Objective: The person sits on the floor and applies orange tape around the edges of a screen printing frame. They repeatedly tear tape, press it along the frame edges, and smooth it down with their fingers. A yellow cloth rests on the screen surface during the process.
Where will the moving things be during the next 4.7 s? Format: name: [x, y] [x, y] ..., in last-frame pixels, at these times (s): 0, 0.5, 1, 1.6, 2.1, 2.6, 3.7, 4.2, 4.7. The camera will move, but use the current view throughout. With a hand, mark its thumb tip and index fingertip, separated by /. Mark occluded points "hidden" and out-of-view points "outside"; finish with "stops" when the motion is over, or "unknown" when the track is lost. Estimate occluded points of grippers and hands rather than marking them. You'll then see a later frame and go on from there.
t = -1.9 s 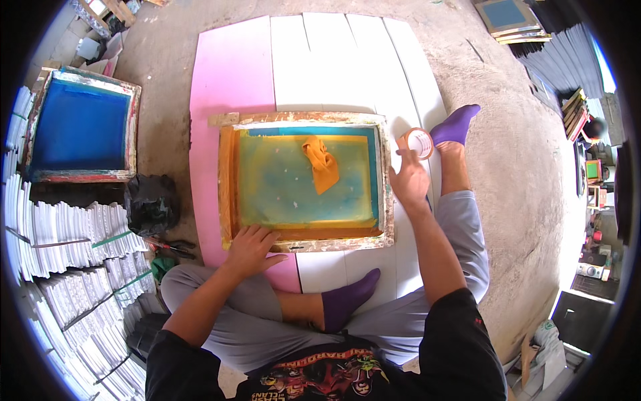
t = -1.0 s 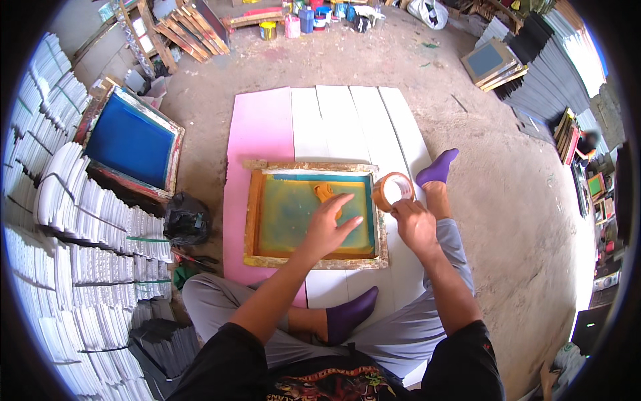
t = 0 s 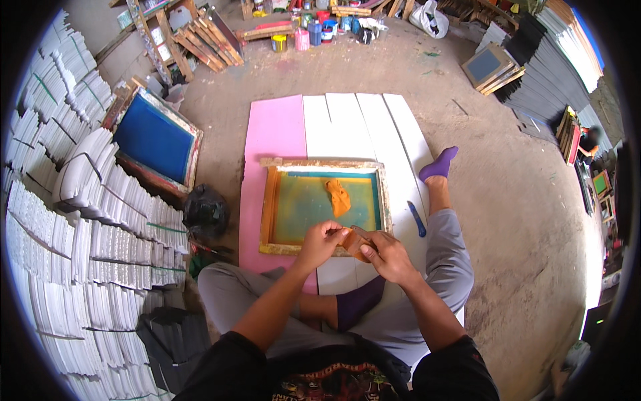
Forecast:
orange tape roll: [360, 245] [362, 253] [380, 256] [412, 238] [409, 251] [410, 244] [411, 247] [410, 247] [417, 246]
left hand: [346, 230]/[345, 230] [334, 240]/[331, 241] [287, 239]/[286, 240] [267, 238]/[266, 240] [270, 253]/[268, 253] [268, 249]/[266, 250] stops
right hand: [360, 255]/[364, 233] [359, 267]/[362, 241] [378, 270]/[378, 246] [405, 253]/[410, 231] [405, 265]/[406, 247] [404, 261]/[411, 242] [403, 262]/[407, 248] [400, 261]/[403, 247] [390, 276]/[390, 242]

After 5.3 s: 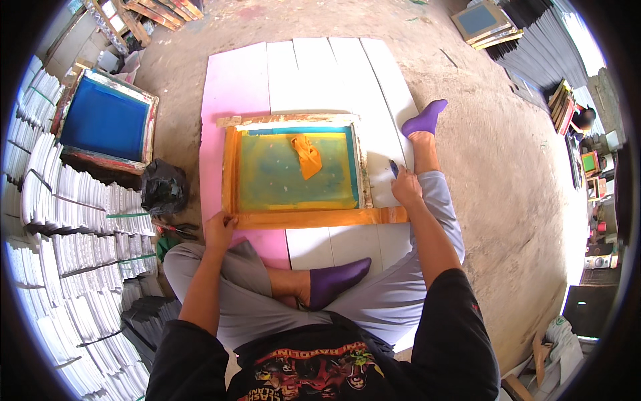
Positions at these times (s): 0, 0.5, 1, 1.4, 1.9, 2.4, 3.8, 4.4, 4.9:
orange tape roll: [398, 215] [398, 215] [398, 215] [398, 215] [398, 215] [398, 215] [395, 148] [391, 143] [391, 143]
blue utility knife: [396, 171] [393, 169] [374, 218] [369, 218] [368, 223] [370, 235] [399, 156] [387, 171] [392, 174]
right hand: [393, 181]/[398, 173] [394, 177]/[398, 172] [377, 230]/[377, 210] [373, 230]/[372, 210] [372, 237]/[373, 215] [374, 248]/[374, 227] [393, 163]/[402, 158] [381, 178]/[388, 167] [355, 215]/[356, 207]

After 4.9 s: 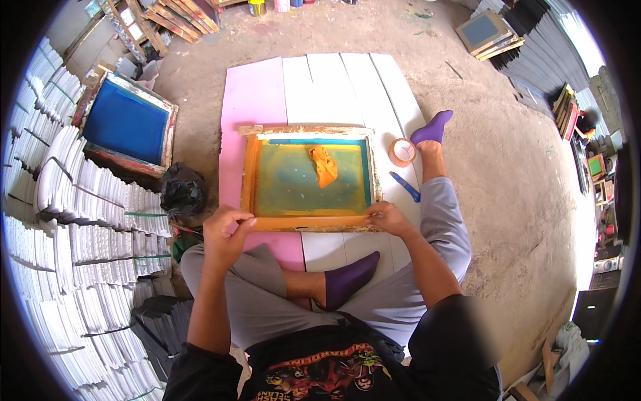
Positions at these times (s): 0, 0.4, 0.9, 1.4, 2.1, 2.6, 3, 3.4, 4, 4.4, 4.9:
strip of orange tape: [311, 223] [309, 204] [309, 200] [311, 209] [311, 214] [307, 215] [308, 220] [310, 223] [311, 226] stops
left hand: [250, 219]/[246, 216] [231, 201]/[228, 200] [234, 203]/[232, 202] [242, 204]/[240, 204] [243, 209]/[241, 207] [243, 209]/[238, 202] [243, 215]/[242, 211] [246, 219]/[246, 216] [251, 223]/[251, 220] stops
right hand: [367, 221]/[367, 214] [386, 208]/[386, 203] [386, 197]/[385, 192] [381, 205]/[381, 204] [380, 212]/[380, 209] [381, 214]/[379, 210] [376, 219]/[375, 217] [378, 222]/[375, 219] [379, 223]/[376, 222] [377, 224]/[374, 225] [378, 225]/[375, 227]

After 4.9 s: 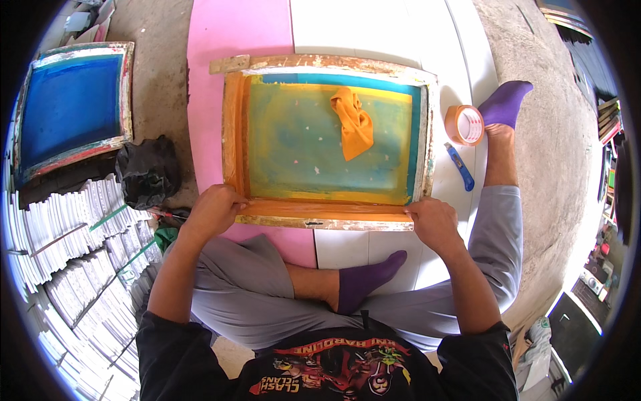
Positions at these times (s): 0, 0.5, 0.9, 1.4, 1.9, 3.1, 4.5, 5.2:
strip of orange tape: [325, 211] [327, 209] [326, 209] [326, 213] [330, 220] [323, 234] stops
left hand: [240, 206]/[244, 201] [237, 206]/[243, 203] [239, 206]/[244, 204] [240, 206]/[244, 205] [250, 205]/[248, 190] [263, 199]/[265, 180] [373, 175]/[344, 140] [326, 185]/[301, 144]
right hand: [415, 213]/[409, 212] [415, 216]/[409, 214] [417, 217]/[409, 215] [415, 214]/[411, 214] [412, 210]/[416, 197] [407, 201]/[407, 182] [375, 163]/[394, 134] [369, 174]/[386, 139]

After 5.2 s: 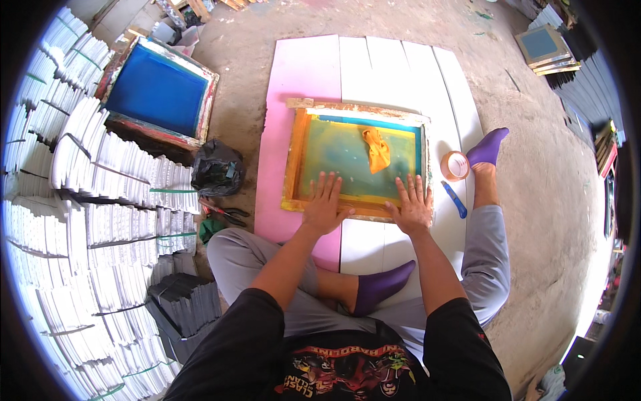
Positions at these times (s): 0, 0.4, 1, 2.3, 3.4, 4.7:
left hand: [353, 210]/[338, 177] [331, 206]/[316, 176] [322, 202]/[304, 175] unknown
right hand: [386, 204]/[399, 178] [388, 203]/[400, 178] [378, 209]/[391, 182] [403, 216]/[413, 210] [297, 189]/[312, 203] [298, 174]/[314, 196]

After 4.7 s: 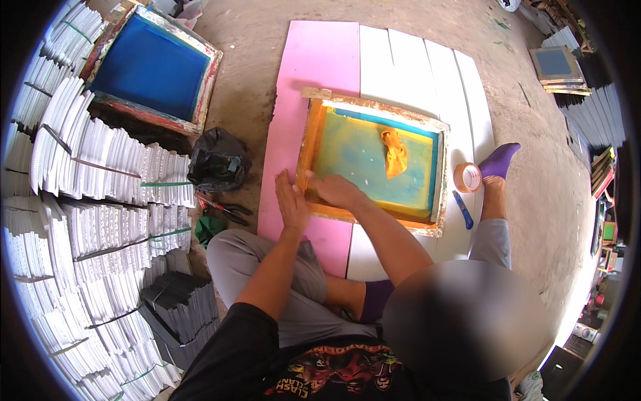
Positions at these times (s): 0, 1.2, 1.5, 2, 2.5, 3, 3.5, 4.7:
wooden screen printing frame with green mesh: [373, 163] [373, 162] [361, 157] [357, 160] [366, 161] [372, 160] [377, 158] [378, 158]
left hand: [296, 185]/[285, 171] [341, 216]/[349, 207] [307, 185]/[313, 177] [321, 192]/[296, 182] [320, 166]/[308, 147] [318, 183]/[312, 173] [316, 184]/[314, 171] [313, 189]/[305, 183]
right hand: [310, 171]/[322, 194] [430, 188]/[442, 186] [407, 202]/[419, 205] [423, 180]/[440, 169] [420, 214]/[432, 212] [419, 206]/[430, 204] [417, 209]/[428, 211] [416, 206]/[427, 203]

